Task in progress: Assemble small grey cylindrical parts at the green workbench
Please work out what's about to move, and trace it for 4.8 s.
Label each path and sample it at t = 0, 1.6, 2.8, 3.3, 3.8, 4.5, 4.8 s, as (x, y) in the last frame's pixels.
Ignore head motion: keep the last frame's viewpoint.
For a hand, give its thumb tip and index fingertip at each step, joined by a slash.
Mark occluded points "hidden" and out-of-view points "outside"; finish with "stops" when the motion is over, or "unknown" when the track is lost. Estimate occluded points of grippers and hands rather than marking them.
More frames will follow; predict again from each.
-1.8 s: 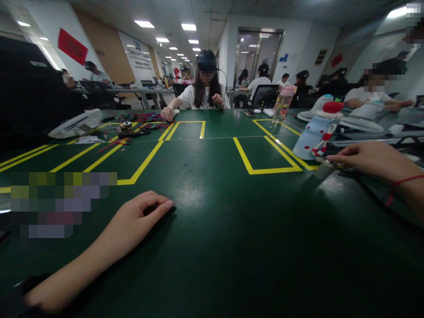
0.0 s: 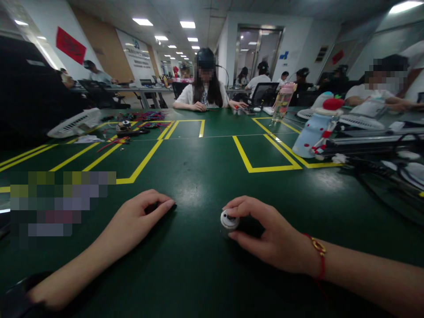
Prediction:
grey cylindrical motor: (229, 223) hidden (324, 168) (324, 168) (324, 168) (322, 169) (306, 162)
left hand: (175, 203)/(175, 206) (166, 193)/(166, 197) (170, 197)/(169, 202) stops

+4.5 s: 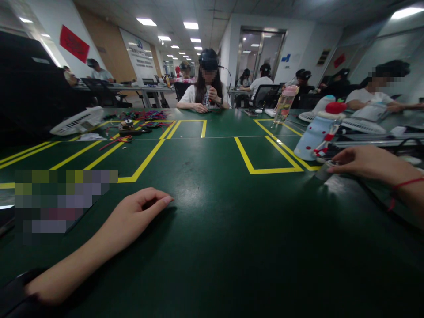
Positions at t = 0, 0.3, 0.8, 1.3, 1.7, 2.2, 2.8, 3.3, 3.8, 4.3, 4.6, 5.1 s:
grey cylindrical motor: (325, 172) (309, 164) (231, 223) (236, 220) (239, 219) (326, 165) (327, 169) stops
tiny metal gear: hidden hidden (231, 217) (235, 214) (223, 230) (223, 231) (223, 231) (223, 231) (223, 231) (223, 231) hidden hidden
left hand: (173, 198)/(172, 203) (174, 199)/(172, 203) (183, 200)/(184, 201) (225, 209)/(229, 209) (225, 233)/(226, 225) (167, 194)/(165, 198) (173, 199)/(168, 205) stops
right hand: (327, 167)/(334, 162) (309, 164)/(313, 160) (237, 240)/(228, 207) (237, 237)/(229, 208) (240, 234)/(234, 207) (312, 165)/(326, 160) (265, 199)/(253, 200) (268, 214)/(271, 215) (253, 202)/(250, 205) (237, 240)/(230, 223) (265, 184)/(264, 183) (329, 157)/(333, 159)

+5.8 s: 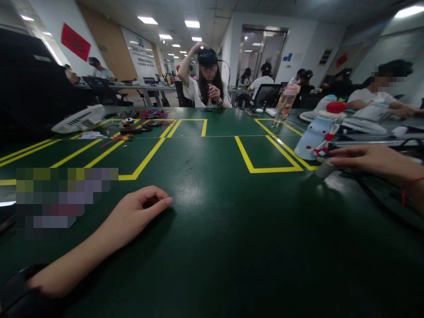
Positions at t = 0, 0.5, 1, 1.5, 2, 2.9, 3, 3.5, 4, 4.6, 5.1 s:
grey cylindrical motor: (325, 169) (325, 169) (237, 216) (233, 217) (240, 216) (322, 167) (322, 167) (322, 167) (322, 167) (321, 168) (292, 166)
left hand: (173, 200)/(169, 204) (173, 199)/(169, 204) (173, 199)/(169, 204) (234, 211)/(239, 207) (229, 230)/(228, 222) (172, 192)/(171, 197) stops
right hand: (331, 159)/(333, 157) (328, 167)/(328, 161) (246, 220)/(235, 207) (233, 235)/(229, 206) (241, 230)/(238, 206) (228, 239)/(217, 216) (229, 237)/(225, 232) (304, 153)/(301, 154) (327, 159)/(330, 159) (324, 170)/(323, 159) (293, 170)/(292, 158)

